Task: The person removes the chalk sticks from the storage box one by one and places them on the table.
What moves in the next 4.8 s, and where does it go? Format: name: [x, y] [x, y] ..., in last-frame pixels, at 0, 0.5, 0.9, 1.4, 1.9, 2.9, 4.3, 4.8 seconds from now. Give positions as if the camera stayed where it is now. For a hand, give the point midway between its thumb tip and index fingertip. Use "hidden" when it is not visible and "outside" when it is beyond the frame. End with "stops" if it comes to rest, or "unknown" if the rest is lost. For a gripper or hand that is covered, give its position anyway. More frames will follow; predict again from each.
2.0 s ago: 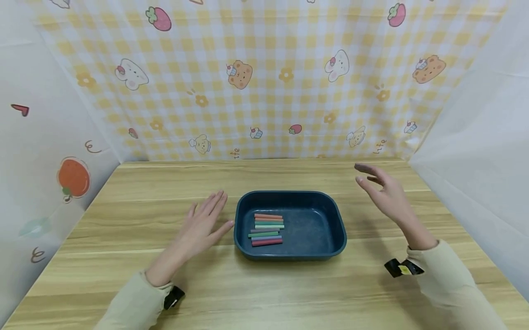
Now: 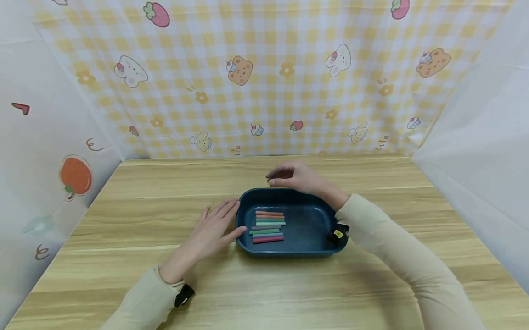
orange chalk stick: [269, 213] [269, 213] [269, 213] [269, 213] [267, 215] [268, 213] [300, 181] [322, 178]
right hand: [266, 180] [260, 196] [259, 207] [260, 211] [259, 216] [259, 213] [289, 177] [312, 173]

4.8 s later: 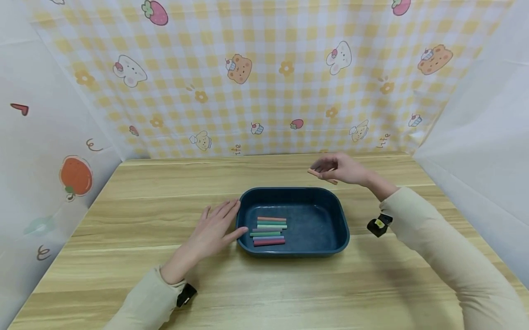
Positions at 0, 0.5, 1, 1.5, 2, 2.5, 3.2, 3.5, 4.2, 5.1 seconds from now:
orange chalk stick: [322, 177] [341, 179] [346, 189] [349, 202] [351, 209] [352, 211] [351, 212] [348, 208] stops
right hand: [312, 172] [332, 173] [341, 183] [345, 196] [347, 202] [347, 205] [349, 204] [353, 196] [354, 173] [320, 161]

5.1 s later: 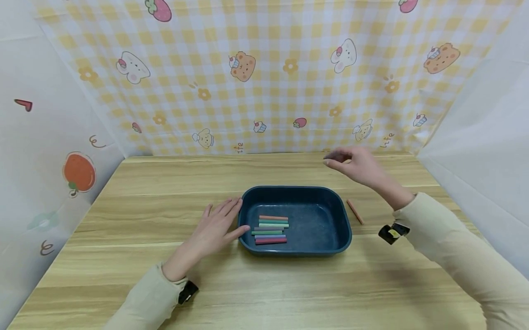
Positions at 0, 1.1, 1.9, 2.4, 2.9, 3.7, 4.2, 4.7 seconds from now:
right hand: [323, 161] [275, 180] [263, 195] [261, 201] [261, 210] [260, 219] [261, 217] [264, 210]

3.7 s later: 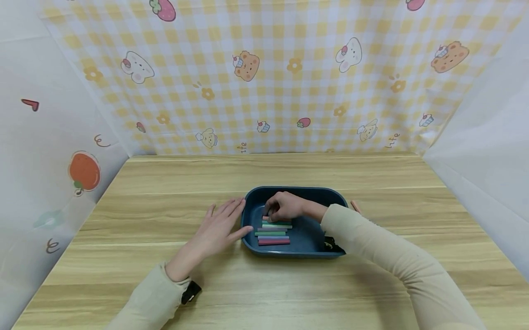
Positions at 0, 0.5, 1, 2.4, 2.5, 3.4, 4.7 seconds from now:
orange chalk stick: [275, 218] [275, 218] [278, 212] [308, 186] [311, 185] [344, 183] [363, 197]
right hand: [263, 219] [265, 218] [267, 211] [292, 182] [296, 180] [331, 174] [356, 188]

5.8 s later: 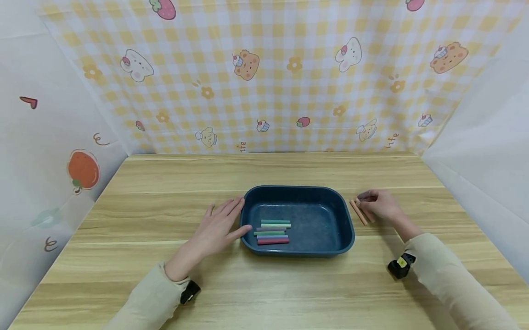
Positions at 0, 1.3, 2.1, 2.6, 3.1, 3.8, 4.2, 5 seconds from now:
right hand: [358, 202] [360, 178] [348, 172] [336, 171] [319, 165] [290, 170] [271, 188] [263, 208]

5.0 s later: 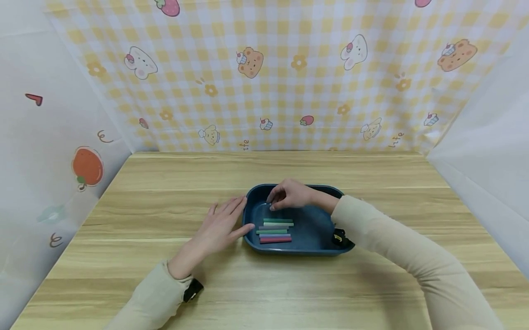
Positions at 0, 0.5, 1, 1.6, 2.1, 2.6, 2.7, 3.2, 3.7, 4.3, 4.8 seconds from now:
teal green chalk stick: [279, 220] [279, 220] [278, 220] [278, 219] [276, 210] [279, 201] [281, 198] [291, 191] [309, 183] [332, 178] [346, 180]
right hand: [266, 207] [268, 217] [266, 221] [266, 220] [266, 210] [269, 200] [271, 198] [281, 190] [297, 182] [319, 175] [335, 174]

